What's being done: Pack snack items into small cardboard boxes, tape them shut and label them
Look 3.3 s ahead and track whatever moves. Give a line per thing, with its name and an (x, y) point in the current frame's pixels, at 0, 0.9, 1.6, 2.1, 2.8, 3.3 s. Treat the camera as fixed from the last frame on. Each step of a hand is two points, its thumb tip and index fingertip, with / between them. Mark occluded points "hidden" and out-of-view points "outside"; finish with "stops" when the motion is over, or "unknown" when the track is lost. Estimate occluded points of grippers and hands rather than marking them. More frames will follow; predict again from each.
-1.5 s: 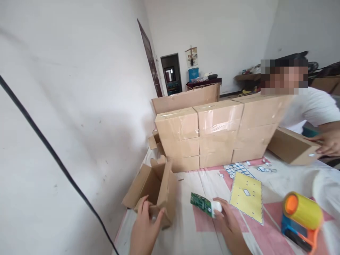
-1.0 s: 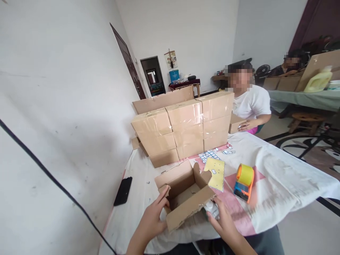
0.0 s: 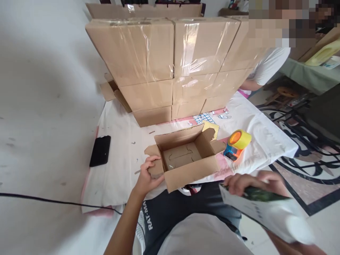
green and white snack carton: (266, 211) (173, 156) (179, 153) (187, 153) stops
left hand: (164, 172)/(153, 167) (168, 174)/(155, 170) (127, 160)/(128, 161) (131, 151)/(126, 158) (170, 171)/(164, 153) (165, 161)/(156, 148)
right hand: (281, 207)/(241, 169) (180, 162)/(172, 151) (184, 151)/(178, 146) (238, 158)/(236, 157) (227, 160)/(216, 145) (217, 162)/(217, 142)

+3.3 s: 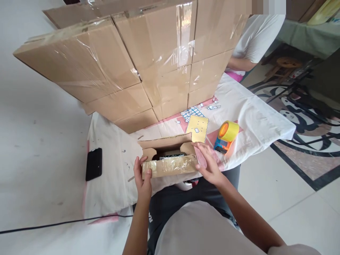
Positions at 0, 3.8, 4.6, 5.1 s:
tape dispenser with yellow roll: (226, 137) (227, 148) (221, 143) (221, 143)
left hand: (148, 169)/(138, 157) (180, 201)/(166, 177) (164, 185)/(143, 168) (166, 176)/(161, 162)
right hand: (197, 164)/(196, 144) (237, 140)/(227, 144) (165, 177)/(167, 181) (159, 149)/(162, 152)

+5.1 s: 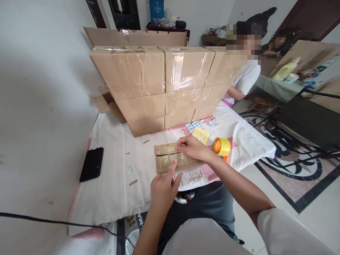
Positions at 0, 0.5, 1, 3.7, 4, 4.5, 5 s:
small white label sticker: hidden hidden hidden hidden (226, 122) (233, 127) (241, 131)
left hand: (178, 176)/(174, 162) (177, 174)/(173, 161) (175, 183)/(173, 173) (190, 154)/(190, 153) (227, 125)/(225, 123) (233, 127)/(227, 129) (240, 132)/(238, 133)
right hand: (176, 148)/(178, 151) (203, 125)/(204, 121) (203, 139)/(200, 137) (220, 121)/(217, 121) (226, 123)/(226, 122) (237, 131)/(236, 130) (245, 132)/(240, 134)

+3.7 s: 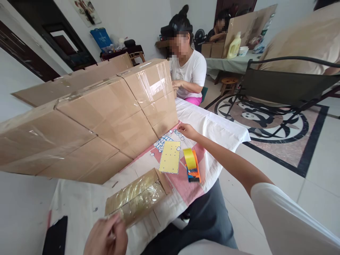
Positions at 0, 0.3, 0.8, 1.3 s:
small white label sticker: hidden (175, 136) (174, 145) (182, 149)
left hand: (125, 209)/(126, 206) (166, 147)/(166, 143) (174, 146)/(174, 147) (179, 151)/(182, 150)
right hand: (179, 130)/(177, 131) (175, 137)/(176, 135) (178, 149)/(177, 148) (184, 150)/(181, 152)

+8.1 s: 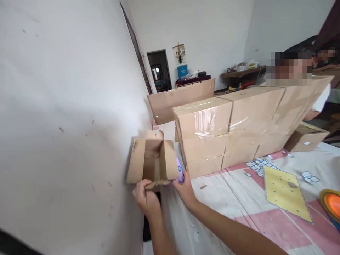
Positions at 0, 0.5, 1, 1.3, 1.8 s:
small cardboard box: (153, 161) (214, 252) (294, 251) outside outside
purple soft packet: (180, 172) (288, 200) outside outside (310, 254)
left hand: (148, 187)/(151, 182) outside (241, 236)/(238, 236) (242, 235)/(248, 241) (240, 233)/(245, 241)
right hand: (173, 180)/(176, 171) (325, 225)/(294, 200) unknown

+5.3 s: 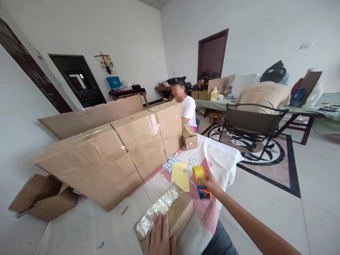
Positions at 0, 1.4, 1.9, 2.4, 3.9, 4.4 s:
tape dispenser with yellow roll: (201, 182) (207, 190) (225, 215) (211, 208) (204, 173) (204, 173)
left hand: (164, 234)/(166, 216) (211, 226)/(213, 237) (202, 221)/(192, 200) (197, 208)/(189, 188) (179, 235)/(163, 221) (154, 253)/(139, 240)
right hand: (199, 175)/(201, 170) (216, 177)/(212, 190) (221, 188)/(222, 210) (221, 213)/(207, 203) (190, 229)/(189, 232) (153, 204)/(155, 207)

